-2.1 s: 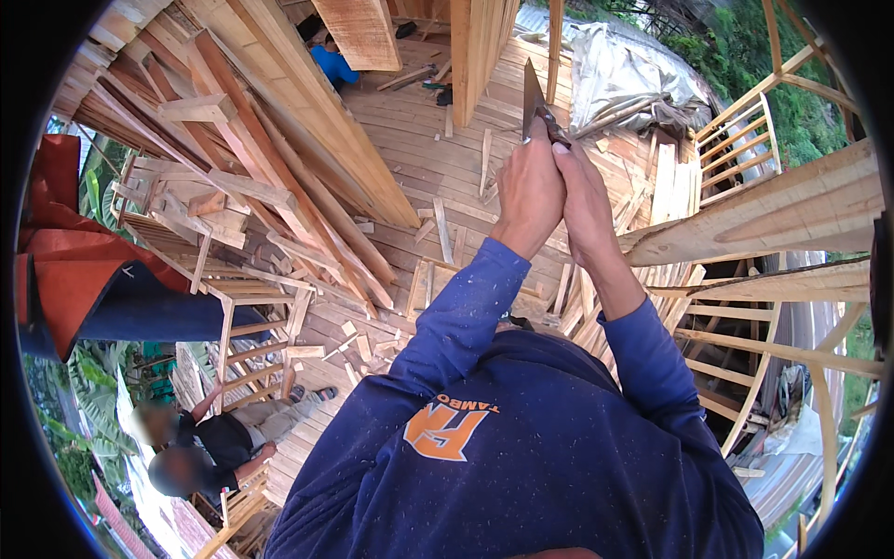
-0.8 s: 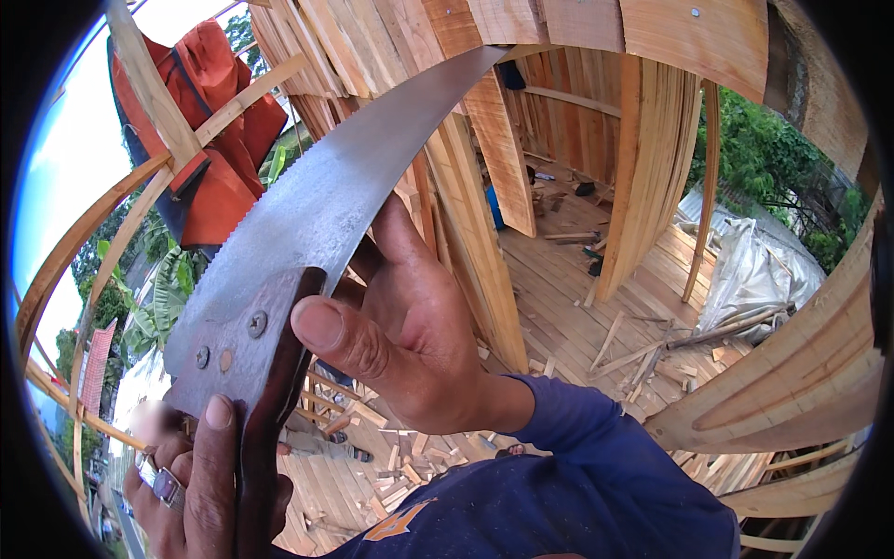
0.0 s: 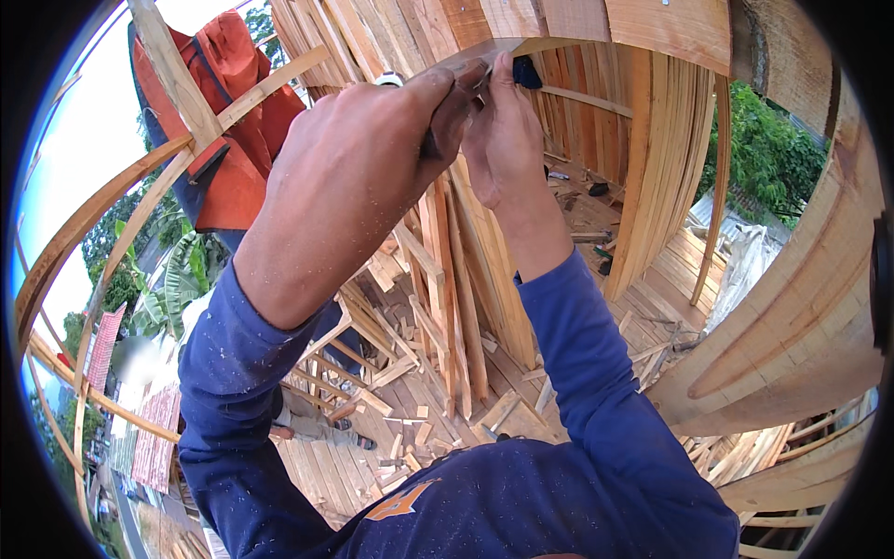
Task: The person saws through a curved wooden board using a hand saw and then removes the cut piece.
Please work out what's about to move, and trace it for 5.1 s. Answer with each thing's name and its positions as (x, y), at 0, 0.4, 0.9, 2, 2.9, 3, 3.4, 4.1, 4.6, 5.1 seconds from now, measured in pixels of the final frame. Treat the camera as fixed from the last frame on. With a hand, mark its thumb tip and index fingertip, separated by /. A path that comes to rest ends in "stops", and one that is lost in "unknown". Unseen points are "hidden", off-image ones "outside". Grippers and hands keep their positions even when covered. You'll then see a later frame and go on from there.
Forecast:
hand saw: (458, 77) (492, 136) (380, 98) (470, 84) (461, 61) (458, 64) (464, 53) (468, 62) (443, 68) (456, 61)
reddish-brown wooden board piece: (508, 141) (508, 141) (508, 141) (551, 118) (551, 110) (546, 114) (549, 106) (551, 112) (542, 112) (545, 106)
left hand: (433, 139)/(438, 93) (472, 155)/(536, 36) (459, 141)/(436, 111) (558, 173)/(506, 137) (560, 172)/(508, 135) (557, 175)/(506, 138) (561, 171)/(509, 135) (555, 177)/(506, 139) (553, 176)/(505, 139) (561, 183)/(512, 143)
right hand: (506, 67)/(468, 62) (479, 144)/(471, 72) (491, 129)/(433, 67) (399, 155)/(505, 123) (457, 54)/(495, 59) (447, 66)/(494, 73) (462, 51)/(499, 55) (452, 63)/(499, 68) (435, 78)/(472, 77) (455, 65)/(487, 69)

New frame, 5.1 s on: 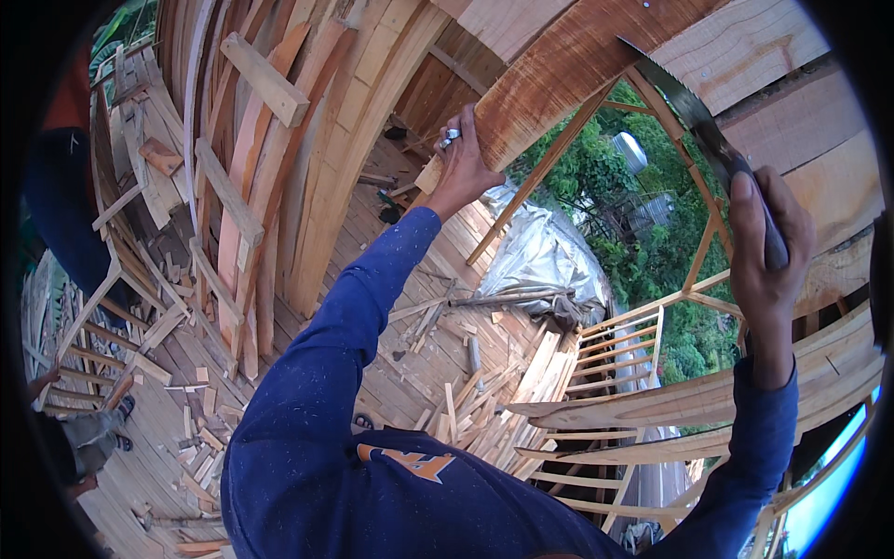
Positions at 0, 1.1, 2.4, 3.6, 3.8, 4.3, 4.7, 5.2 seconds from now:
hand saw: (703, 123) (744, 178) (749, 200) (667, 68) (701, 107) (696, 83) (654, 50) (676, 43)
reddish-brown wooden board piece: (531, 95) (538, 107) (547, 112) (554, 107) (542, 105) (533, 104) (543, 103) (521, 103)
left hand: (503, 186)/(473, 114) (502, 177)/(471, 106) (507, 181)/(479, 109) (517, 176)/(489, 103) (504, 180)/(475, 107) (499, 174)/(472, 102) (507, 180)/(481, 108) (502, 168)/(472, 99)
right hand: (746, 190)/(745, 219) (796, 267)/(781, 296) (798, 344)/(782, 320) (733, 125)/(734, 142) (772, 203)/(760, 229) (759, 151)/(752, 184) (703, 82)/(715, 114) (766, 87)/(750, 91)

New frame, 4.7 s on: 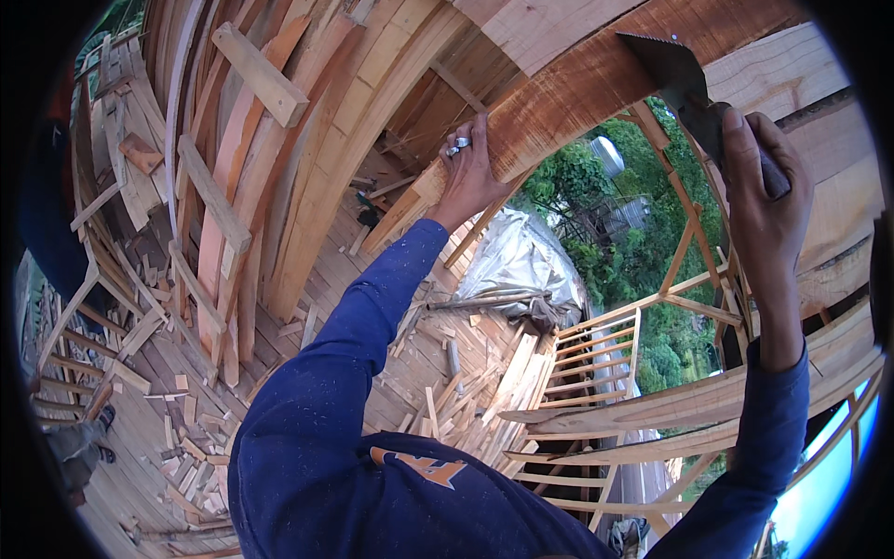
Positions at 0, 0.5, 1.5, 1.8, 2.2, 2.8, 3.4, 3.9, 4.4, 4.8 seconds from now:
hand saw: (684, 87) (706, 84) (721, 89) (753, 99) (671, 75) (721, 131) (410, 397) (379, 404) (356, 410) (360, 411)
reddish-brown wooden board piece: (542, 115) (521, 113) (521, 113) (532, 118) (546, 110) (465, 154) (276, 443) (283, 545) hidden hidden
left hand: (502, 190)/(481, 118) (497, 178)/(472, 108) (499, 181)/(474, 108) (502, 182)/(477, 111) (505, 187)/(478, 115) (428, 223)/(404, 157) (296, 472)/(262, 460) (314, 554)/outside (283, 496)/(276, 498) (374, 432)/(370, 397)
right hand: (728, 125)/(730, 149) (782, 135)/(762, 131) (806, 151)/(784, 125) (834, 183)/(809, 166) (729, 97)/(729, 102) (812, 180)/(804, 162) (431, 371)/(442, 382) (380, 392)/(386, 394) (362, 416)/(358, 408) (368, 428)/(356, 415)

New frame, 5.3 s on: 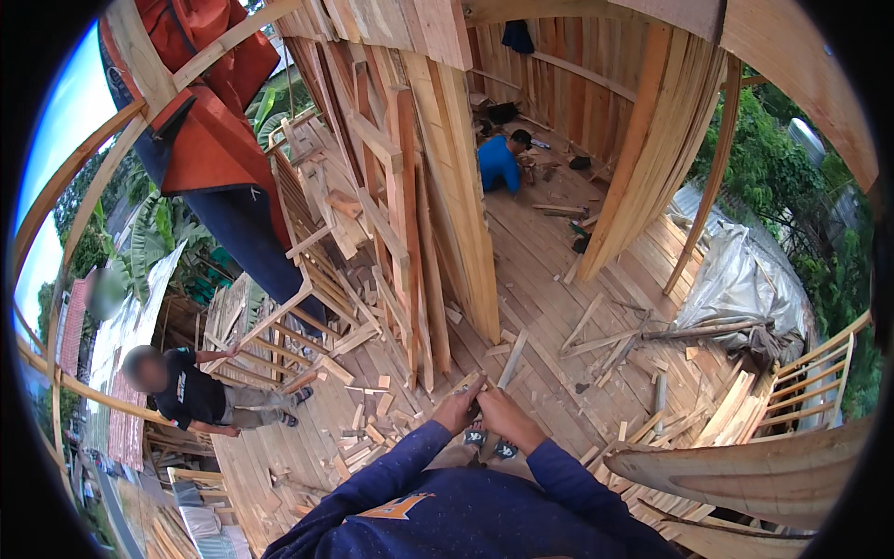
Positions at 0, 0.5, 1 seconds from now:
hand saw: (475, 391) (489, 401) (491, 314)
left hand: (478, 410)/(485, 377) (464, 425)/(470, 411) (429, 396)/(432, 377)
right hand: (487, 411)/(482, 402) (521, 403)/(506, 413) (488, 333)/(490, 322)

